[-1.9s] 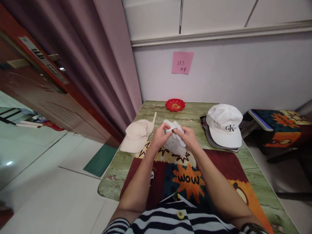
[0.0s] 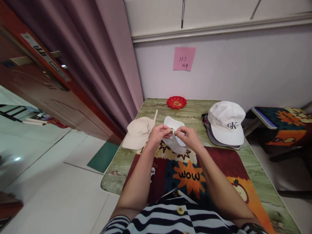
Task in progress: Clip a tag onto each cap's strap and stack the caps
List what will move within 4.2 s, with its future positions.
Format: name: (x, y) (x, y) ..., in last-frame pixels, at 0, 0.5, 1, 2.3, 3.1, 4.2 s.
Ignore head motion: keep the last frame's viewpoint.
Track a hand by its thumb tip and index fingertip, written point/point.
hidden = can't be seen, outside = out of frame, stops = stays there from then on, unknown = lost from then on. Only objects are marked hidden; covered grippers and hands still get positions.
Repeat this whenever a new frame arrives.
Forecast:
left hand: (173, 130)/(170, 130) (174, 131)/(170, 132) (173, 133)/(171, 132) (174, 135)/(173, 133) (165, 134)/(167, 132) (163, 142)/(164, 140)
right hand: (175, 132)/(177, 136) (176, 132)/(177, 136) (179, 132)/(178, 134) (175, 134)/(176, 136) (176, 142)/(176, 142) (183, 137)/(184, 141)

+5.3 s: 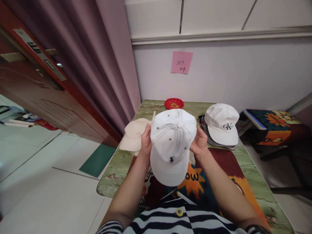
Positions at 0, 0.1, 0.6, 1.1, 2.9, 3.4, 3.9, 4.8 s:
white cap with small dark logo: (172, 143) (175, 146) (171, 141) (207, 107) hidden (223, 122) stops
beige cap: (135, 134) (135, 134) (135, 134) (135, 134) (135, 134) (135, 134) (139, 134) (174, 144)
left hand: (150, 123)/(163, 122) (149, 129)/(167, 127) (154, 126)/(167, 123) (168, 138)/(173, 142) (173, 146)/(173, 145) (143, 131)/(140, 130) (139, 131)/(130, 127) (158, 129)/(160, 135)
right hand: (195, 125)/(182, 123) (196, 126)/(183, 123) (191, 134)/(177, 140) (222, 117)/(223, 110) unknown

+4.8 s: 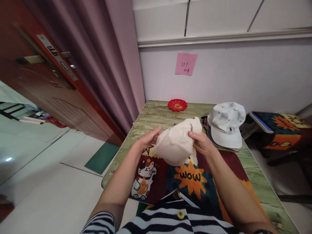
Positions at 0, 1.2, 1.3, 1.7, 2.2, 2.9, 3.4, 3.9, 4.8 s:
beige cap: (176, 142) (176, 151) (176, 152) (174, 155) (171, 158) stops
left hand: (161, 128)/(162, 134) (172, 141)/(169, 141) (172, 142)/(170, 142) (172, 147)/(170, 148) (171, 151)/(168, 151) (171, 153)/(167, 152) (167, 149)/(165, 148) (168, 147)/(165, 146) (171, 151)/(168, 148)
right hand: (188, 133)/(185, 128) (179, 141)/(180, 141) (177, 142)/(178, 143) (174, 146)/(174, 146) (171, 150)/(171, 149) (174, 151)/(172, 151) (176, 151)/(177, 152) (177, 149)/(175, 149) (177, 153)/(176, 152)

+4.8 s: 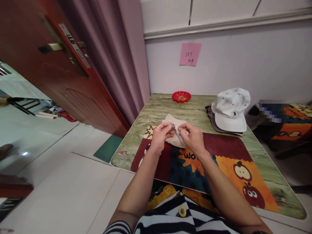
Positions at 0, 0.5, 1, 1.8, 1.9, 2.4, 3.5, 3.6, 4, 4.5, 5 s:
left hand: (174, 126)/(171, 126) (176, 129)/(174, 127) (176, 129)/(175, 127) (178, 132)/(180, 128) (177, 131)/(180, 128) (179, 130)/(177, 126) (179, 130)/(176, 125) (179, 130)/(174, 126) (177, 131)/(173, 130) (178, 128)/(173, 128) (179, 128)/(175, 128)

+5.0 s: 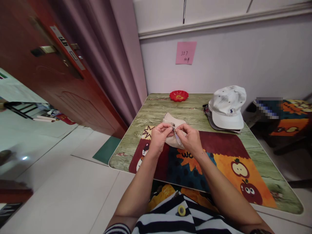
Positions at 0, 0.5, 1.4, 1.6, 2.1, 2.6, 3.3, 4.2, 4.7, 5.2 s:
beige cap: (174, 132) (174, 132) (174, 132) (174, 132) (174, 131) (174, 132) (174, 132) (175, 132) (183, 127) (182, 141)
left hand: (175, 128)/(171, 127) (175, 129)/(172, 128) (176, 131)/(172, 130) (176, 132)/(173, 131) (176, 130)/(176, 131) (172, 126)/(170, 127) (174, 132)/(174, 130) (163, 135)/(170, 124) (163, 111)/(165, 111) (161, 114)/(169, 114)
right hand: (177, 130)/(177, 133) (177, 130)/(178, 131) (179, 132)/(179, 135) (179, 133)/(179, 136) (175, 134)/(175, 127) (178, 133)/(178, 129) (182, 131)/(179, 132) (195, 142)/(185, 134) (205, 115)/(197, 116) (205, 125)/(194, 131)

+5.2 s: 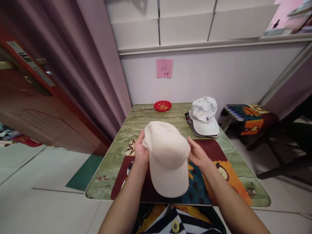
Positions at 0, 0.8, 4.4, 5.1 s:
beige cap: (167, 156) (208, 85) (201, 111) (203, 110)
left hand: (144, 130)/(153, 130) (169, 141)/(168, 144) (191, 137)/(194, 148) (159, 120)/(157, 101)
right hand: (187, 137)/(179, 144) (220, 98)/(221, 95) (193, 116)/(204, 105) (179, 116)/(181, 98)

